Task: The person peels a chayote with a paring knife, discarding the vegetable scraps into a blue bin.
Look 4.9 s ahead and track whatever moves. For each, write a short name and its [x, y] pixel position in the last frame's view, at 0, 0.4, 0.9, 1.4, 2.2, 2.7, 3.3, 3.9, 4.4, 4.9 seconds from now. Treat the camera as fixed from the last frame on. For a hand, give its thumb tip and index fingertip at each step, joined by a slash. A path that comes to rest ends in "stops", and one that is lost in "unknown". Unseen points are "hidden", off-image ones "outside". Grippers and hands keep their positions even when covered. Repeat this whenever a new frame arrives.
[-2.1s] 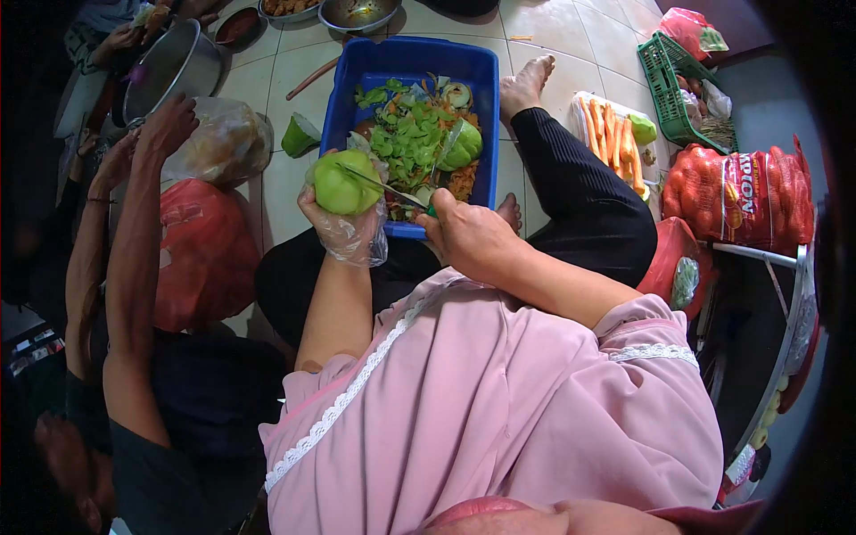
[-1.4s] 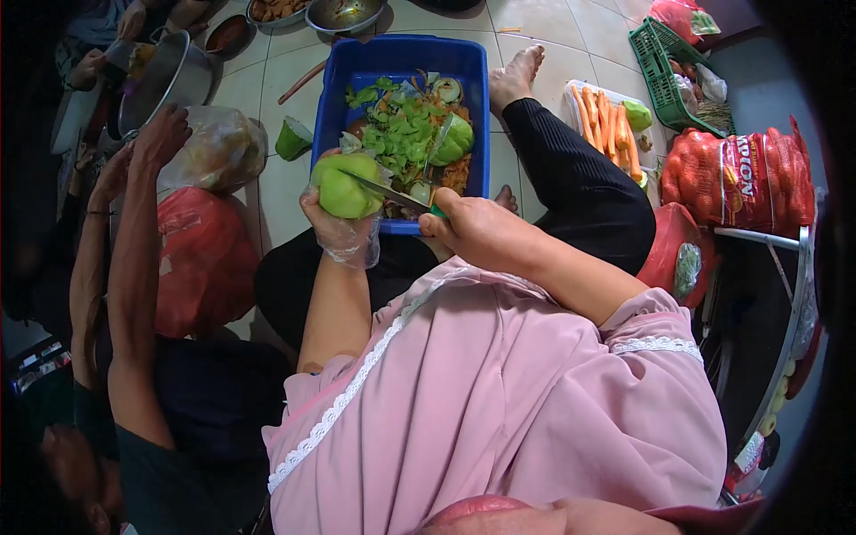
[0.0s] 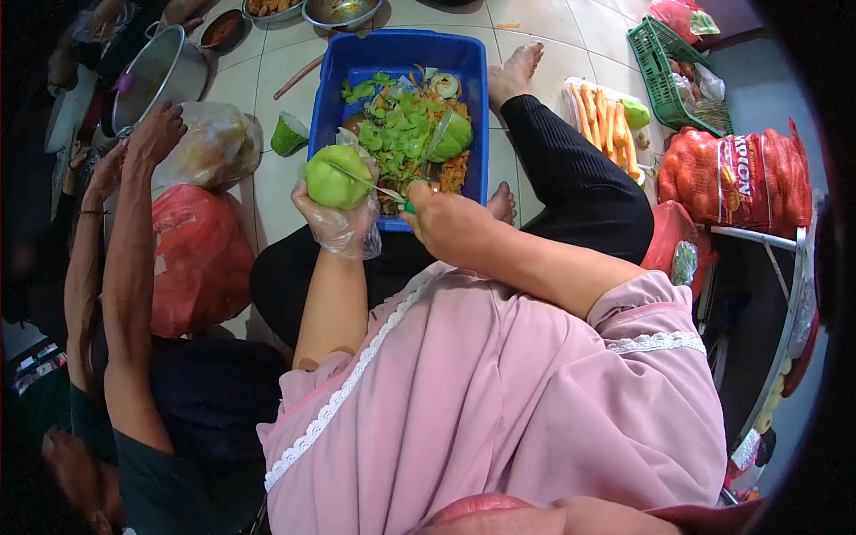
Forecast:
peeled chayote half: [337, 177] [342, 174] [340, 176] [343, 179] [335, 178] [341, 174] [336, 171] [341, 178] [351, 199] [361, 199]
green-handled paring knife: [388, 194] [436, 142] [399, 193] [406, 198] [393, 201] [394, 184] [389, 178] [420, 152] [463, 152] [385, 102]
left hand: [301, 179]/[331, 150] [306, 171]/[338, 147] [300, 177]/[336, 148] [301, 177]/[336, 145] [295, 181]/[324, 148] [305, 172]/[333, 146] [299, 171]/[328, 146] [308, 179]/[336, 155] [316, 198]/[342, 168] [329, 192]/[360, 167]
right hand: [408, 223]/[422, 208] [447, 168]/[467, 157] [413, 219]/[434, 209] [419, 224]/[444, 217] [409, 232]/[431, 217] [418, 210]/[430, 196] [406, 204]/[429, 192] [430, 179]/[453, 167] [471, 181]/[481, 155] [425, 153]/[416, 121]

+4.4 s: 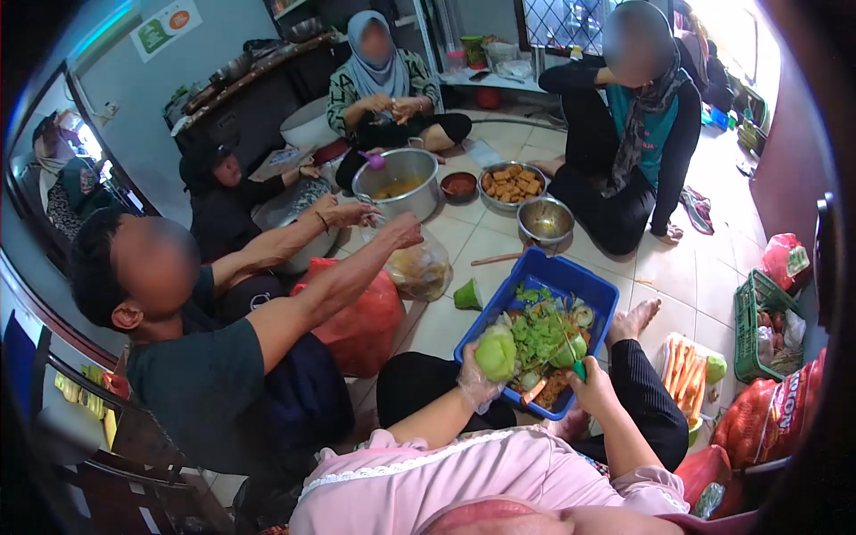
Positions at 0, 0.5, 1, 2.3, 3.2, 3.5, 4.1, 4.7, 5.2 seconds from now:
green-handled paring knife: [574, 357] [556, 303] [486, 210] [397, 445] [522, 273] [507, 231] [326, 108] [334, 90] [561, 330]
right hand: [570, 376]/[583, 364] [561, 330]/[563, 317] [493, 248]/[484, 236] outside/[422, 423] [524, 344]/[518, 290] [513, 288]/[506, 252] [355, 139]/[368, 104] [372, 125]/[381, 91] [566, 356]/[573, 333]

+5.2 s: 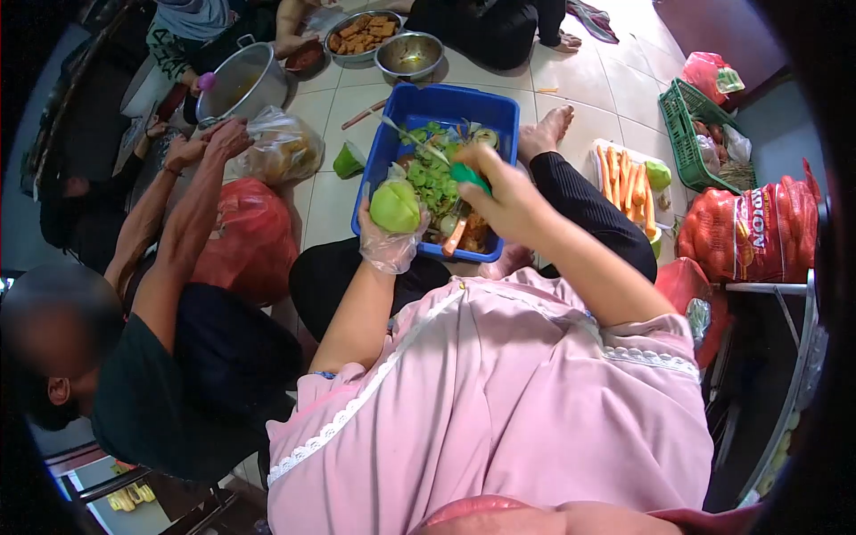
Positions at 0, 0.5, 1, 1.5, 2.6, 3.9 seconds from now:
peeled chayote half: [395, 207] [411, 199] [421, 203] [435, 209] [388, 182] [411, 177]
green-handled paring knife: [443, 159] [469, 213] [473, 201] [477, 190] [468, 215] [482, 213]
left hand: [368, 197]/[399, 185] [388, 186]/[413, 180] [403, 186]/[429, 182] [418, 187]/[446, 189] [360, 183]/[388, 160] [393, 158]/[436, 161]
right hand: [462, 189]/[460, 158] [477, 229]/[480, 216] [490, 217]/[490, 201] [496, 205]/[498, 193] [489, 233]/[485, 221] [503, 221]/[493, 223]

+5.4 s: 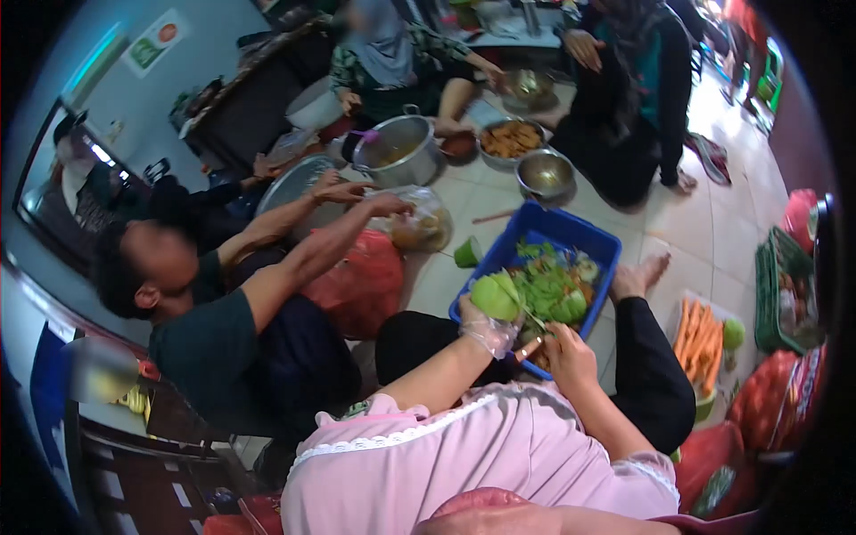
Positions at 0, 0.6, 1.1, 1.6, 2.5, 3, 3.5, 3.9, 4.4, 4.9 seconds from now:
peeled chayote half: [496, 296] [437, 237] [485, 266] [475, 277] [543, 315] [679, 348] [724, 373] [727, 351] stops
left hand: [477, 286]/[500, 279] [417, 228]/[446, 218] [468, 256]/[494, 251] [459, 262]/[492, 262] [543, 296]/[560, 294] [585, 297]/[606, 301] [466, 283]/[482, 284] [481, 270]/[494, 271] [454, 288]/[459, 285] [441, 273]/[443, 269]
right hand: [550, 339]/[550, 328] [555, 339]/[565, 322] [540, 343]/[542, 329] [551, 346]/[560, 332] [557, 340]/[575, 316] [705, 355]/[688, 337] [730, 376]/[732, 389] [692, 394]/[699, 400] [559, 341]/[566, 325] [550, 340]/[552, 325]

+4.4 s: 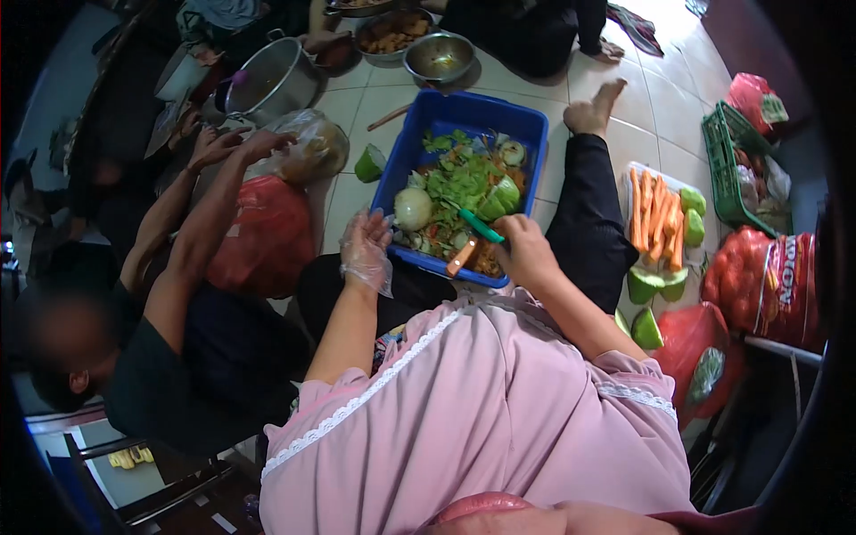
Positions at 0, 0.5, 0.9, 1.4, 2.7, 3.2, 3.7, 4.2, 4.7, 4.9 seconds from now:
green-handled paring knife: [464, 214] [464, 214] [463, 209] [488, 177] [500, 203] stops
left hand: [358, 215]/[364, 208] [341, 201]/[343, 195] [343, 202]/[345, 198] [341, 205]/[344, 200] [349, 183]/[330, 180] [349, 183]/[332, 181] [350, 185]/[329, 183] [368, 187]/[352, 159] [376, 180]/[354, 155] [379, 177]/[360, 164]

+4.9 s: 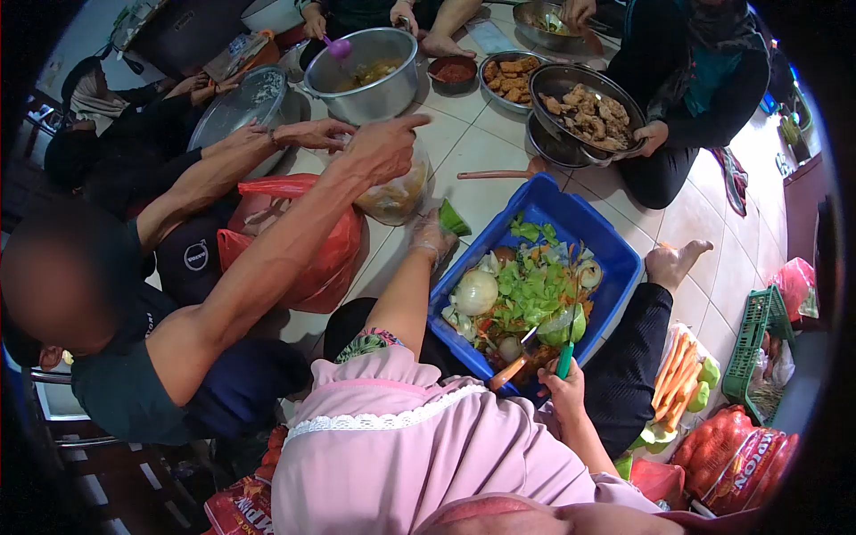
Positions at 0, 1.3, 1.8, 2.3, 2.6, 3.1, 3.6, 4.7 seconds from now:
green-handled paring knife: [571, 338] [560, 369] [543, 385] [520, 370] [530, 359] [549, 353] [542, 358] [541, 359]
unpeeled chayote half: [452, 219] [472, 327] [496, 344] [503, 339] [500, 343] [506, 341] [506, 342] [512, 336]
left hand: [452, 236]/[436, 211] [439, 313]/[472, 309] [480, 318]/[495, 312] [488, 312]/[495, 307] [493, 314]/[500, 308] [492, 313]/[503, 306] [493, 315]/[502, 309] [484, 320]/[499, 307]
right hand: [541, 373]/[551, 369] [548, 391]/[555, 382] [543, 405]/[560, 388] [529, 393]/[539, 378] [538, 382]/[549, 367] [550, 374]/[561, 361] [544, 380]/[555, 366] [539, 372]/[535, 372]

